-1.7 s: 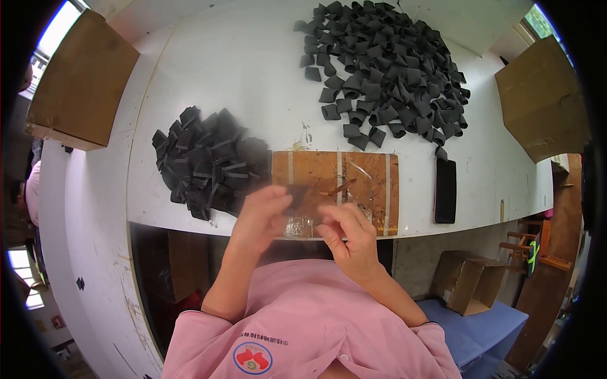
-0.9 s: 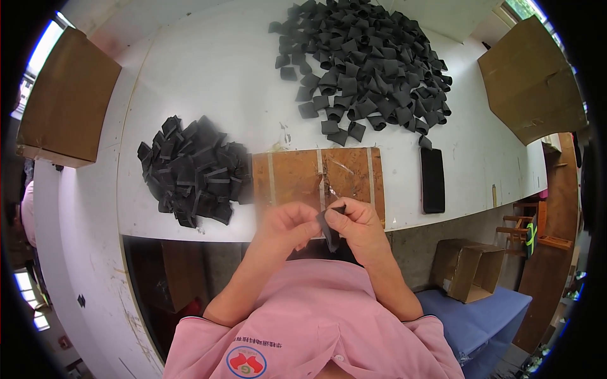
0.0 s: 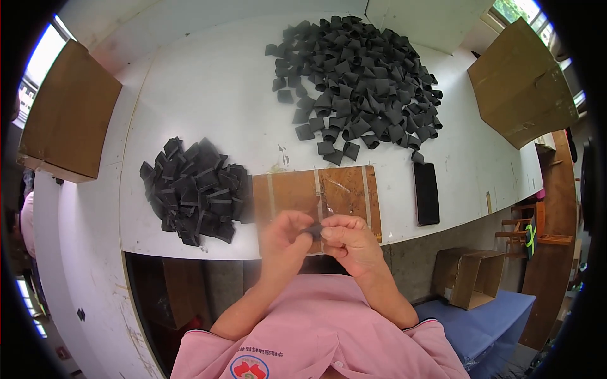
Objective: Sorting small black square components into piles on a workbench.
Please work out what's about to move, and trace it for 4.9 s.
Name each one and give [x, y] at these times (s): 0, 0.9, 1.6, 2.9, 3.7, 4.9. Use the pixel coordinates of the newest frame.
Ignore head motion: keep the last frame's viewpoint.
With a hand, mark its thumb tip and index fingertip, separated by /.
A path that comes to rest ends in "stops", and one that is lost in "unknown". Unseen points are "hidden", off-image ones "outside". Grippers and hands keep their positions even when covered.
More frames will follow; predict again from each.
small black fabric sleeve: [315, 231] [327, 201] [305, 203] hidden hidden hidden
left hand: [313, 236]/[314, 224] [309, 198]/[308, 175] [292, 202]/[295, 191] [245, 204]/[244, 200] [299, 219]/[297, 216] [300, 228]/[300, 232]
right hand: [325, 228]/[325, 228] [321, 218]/[337, 189] [315, 209]/[324, 204] [306, 240]/[305, 239] [306, 232]/[312, 230] [313, 231]/[313, 224]

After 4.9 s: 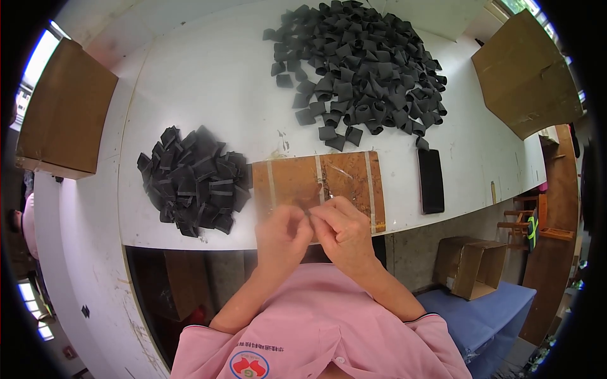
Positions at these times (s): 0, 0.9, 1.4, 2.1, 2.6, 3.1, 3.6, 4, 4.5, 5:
small black fabric sleeve: [308, 216] [310, 218] [309, 221] [327, 195] [319, 190] [304, 193] [408, 104] [382, 173] stops
left hand: [301, 217]/[301, 221] [296, 215]/[294, 201] [291, 210]/[300, 192] [320, 201]/[317, 174] [298, 184]/[303, 174] [280, 191]/[285, 187] [279, 188]/[274, 178] [245, 203]/[241, 199] [285, 225]/[288, 218] [295, 226]/[287, 220]
right hand: [314, 220]/[314, 213] [322, 212]/[322, 208] [323, 201]/[325, 217] [306, 217]/[329, 184] [307, 200]/[321, 180] [325, 200]/[329, 193] [401, 138]/[376, 145] [332, 209]/[323, 218] [307, 209]/[302, 213] [304, 212]/[297, 213]

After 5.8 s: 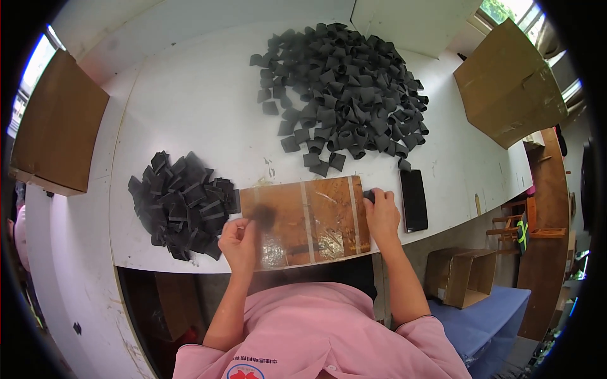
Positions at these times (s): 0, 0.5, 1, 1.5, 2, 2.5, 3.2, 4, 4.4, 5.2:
small black fabric sleeve: [263, 218] [244, 207] hidden hidden hidden hidden [298, 239] [299, 236] [291, 218] [309, 223]
left hand: [249, 224]/[247, 223] [235, 219]/[236, 219] [251, 233]/[247, 233] [249, 234]/[246, 228] [261, 242]/[262, 243] [275, 249]/[273, 250] [288, 242]/[283, 236] [274, 236]/[274, 207] [266, 215]/[279, 191] [304, 221]/[303, 207]
right hand: [369, 198]/[375, 193] [315, 240]/[314, 236] [259, 236]/[260, 229] [264, 232]/[264, 231] [276, 246]/[276, 244] [289, 254]/[290, 251] [307, 242]/[307, 238] [305, 215]/[307, 229] [301, 201]/[306, 218] [291, 240]/[311, 206]

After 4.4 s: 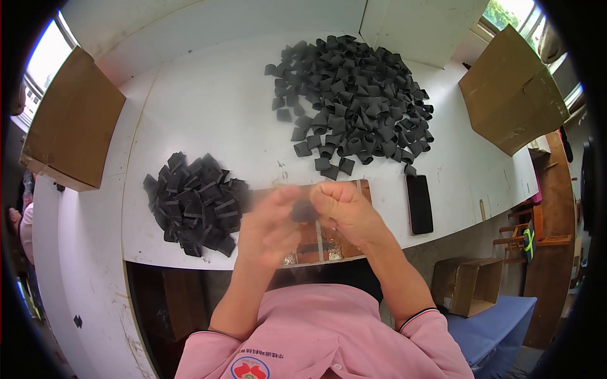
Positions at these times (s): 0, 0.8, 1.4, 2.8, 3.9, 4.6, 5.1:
small black fabric sleeve: [303, 211] [320, 216] [295, 207] [331, 202] [315, 228] hidden hidden
small black fabric sleeve: [265, 221] [265, 221] [265, 221] [265, 221] [265, 221] [304, 239] [314, 243]
left hand: [280, 208]/[293, 187] [315, 214]/[316, 201] [272, 207]/[277, 198] [285, 223]/[277, 195] [299, 241]/[295, 245] [296, 239]/[296, 236] [301, 239]/[303, 242]
right hand: [313, 195]/[317, 212] [303, 231]/[322, 200] [305, 218]/[314, 203] [328, 214]/[331, 219] [328, 231]/[333, 227] [303, 249]/[310, 239] [314, 251]/[319, 236]

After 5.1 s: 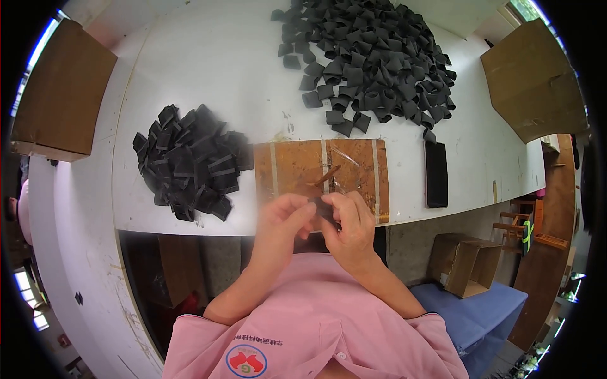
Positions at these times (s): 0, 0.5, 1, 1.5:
small black fabric sleeve: [323, 209] [327, 193] [328, 194] [319, 203]
right hand: [323, 218]/[330, 202] [335, 215]/[337, 207] [331, 220]/[335, 209] [329, 207]/[327, 200]

